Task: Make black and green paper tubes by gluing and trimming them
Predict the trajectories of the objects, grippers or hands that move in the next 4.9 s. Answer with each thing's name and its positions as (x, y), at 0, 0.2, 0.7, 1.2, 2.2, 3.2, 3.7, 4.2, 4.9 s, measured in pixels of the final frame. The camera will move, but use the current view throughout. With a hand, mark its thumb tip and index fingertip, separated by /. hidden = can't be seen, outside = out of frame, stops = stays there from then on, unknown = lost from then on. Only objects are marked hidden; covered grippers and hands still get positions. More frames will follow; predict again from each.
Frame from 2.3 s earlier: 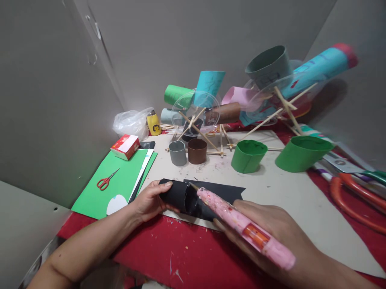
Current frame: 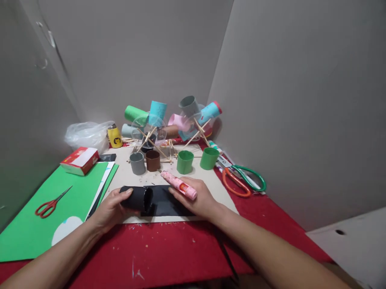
pink hot glue gun: (179, 185) (200, 184) (225, 187) (230, 196) stops
black paper tube: (137, 198) (135, 197) (127, 192) (141, 196) (182, 171) (181, 177) (181, 180) (172, 169) (180, 181)
left hand: (136, 192)/(139, 193) (132, 190)/(137, 192) (129, 189)/(131, 192) (143, 204)/(146, 202) (157, 206)/(157, 206) (162, 182)/(168, 184) (167, 185)/(178, 176) (166, 176)/(172, 177) (174, 185)/(178, 191)
right hand: (172, 189)/(176, 191) (191, 188)/(190, 186) (217, 193)/(223, 190) (197, 199)/(194, 197) (189, 175)/(195, 181) unknown

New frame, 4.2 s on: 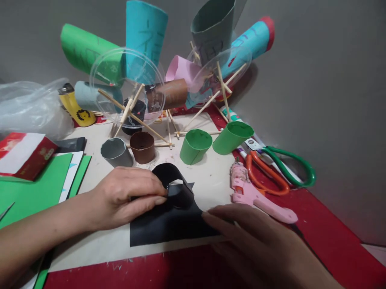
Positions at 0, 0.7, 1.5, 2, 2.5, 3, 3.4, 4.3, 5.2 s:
black paper tube: (173, 185) (190, 205) (191, 199) (195, 199) (175, 201) (170, 208) (172, 210) (173, 211) (180, 202)
left hand: (162, 202)/(173, 206) (180, 223)/(187, 227) (178, 214)/(177, 223) (179, 211)/(179, 219) (150, 180)/(159, 171) (155, 177)/(163, 169) (157, 177)/(164, 168) (158, 178)/(166, 167) (157, 182)/(166, 168)
right hand: (224, 237)/(205, 219) (216, 231)/(202, 224) (220, 228)/(204, 223) (216, 230)/(202, 223) (225, 240)/(203, 185) (169, 228)/(153, 186) (167, 229)/(154, 185) (165, 226)/(150, 184) unknown

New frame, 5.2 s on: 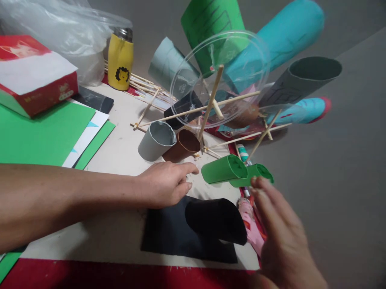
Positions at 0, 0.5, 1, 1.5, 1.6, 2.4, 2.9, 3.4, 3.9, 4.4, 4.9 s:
black paper tube: (216, 220) (216, 220) (216, 220) (218, 210) (218, 211) (256, 260) (246, 250) (258, 248) (278, 277) outside outside
left hand: (188, 185)/(197, 174) (189, 184)/(198, 175) (204, 186)/(216, 179) (241, 260)/(232, 246) (240, 257)/(227, 249) outside/(313, 234) outside/(272, 226) (292, 286)/(278, 211) outside/(299, 211) outside/(314, 213) outside/(325, 233)

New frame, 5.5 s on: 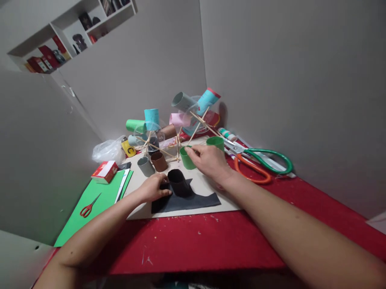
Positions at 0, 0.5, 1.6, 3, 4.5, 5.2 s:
black paper tube: (178, 182) (178, 184) (167, 179) (183, 209) (160, 188) (154, 181)
black paper sheet: (180, 201) (175, 202) (171, 207) (170, 199) (177, 199) (174, 190)
large scissors with orange and green handles: (255, 161) (255, 161) (255, 161) (255, 161) (249, 160) (272, 150)
left hand: (172, 195)/(169, 183) (171, 194)/(167, 189) (152, 190)/(161, 188) (146, 193)/(158, 206) (151, 192)/(150, 191) (148, 189)/(148, 188)
right hand: (185, 149)/(189, 157) (183, 152)/(185, 149) (170, 181)/(170, 184) (170, 183)/(179, 195) (254, 164)/(261, 159) (248, 162)/(255, 173)

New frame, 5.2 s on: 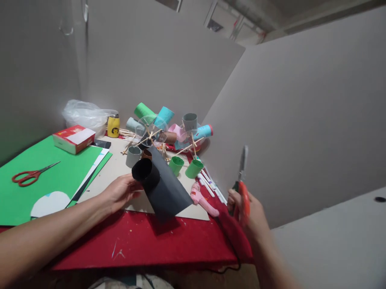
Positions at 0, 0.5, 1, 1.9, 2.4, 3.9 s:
black paper tube: (145, 173) (134, 161) (132, 151) (154, 170) (124, 157) (98, 179)
black paper sheet: (165, 189) (162, 161) (168, 146) (162, 143) (140, 152) (84, 191)
large scissors with orange and green handles: (242, 186) (206, 204) (163, 226) (165, 222) (164, 211) (198, 199)
small red scissors: (32, 175) (32, 175) (32, 175) (32, 175) (32, 175) (53, 170)
left hand: (143, 179)/(144, 179) (135, 164)/(135, 163) (132, 162)/(133, 159) (149, 177)/(143, 176) (149, 180)/(152, 176) (58, 172)/(52, 173)

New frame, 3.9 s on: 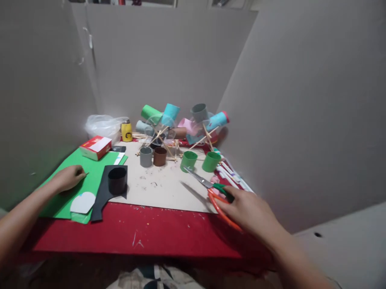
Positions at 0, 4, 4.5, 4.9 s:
large scissors with orange and green handles: (216, 193) (232, 185) stops
small red scissors: (83, 174) (150, 236) (165, 246) (166, 207)
left hand: (86, 175)/(82, 177) (157, 205)/(153, 208) (151, 207)/(150, 207) (102, 174)/(100, 174)
right hand: (213, 195)/(219, 195) (184, 242)/(181, 238) (167, 263)/(171, 274) (161, 214)/(168, 225)

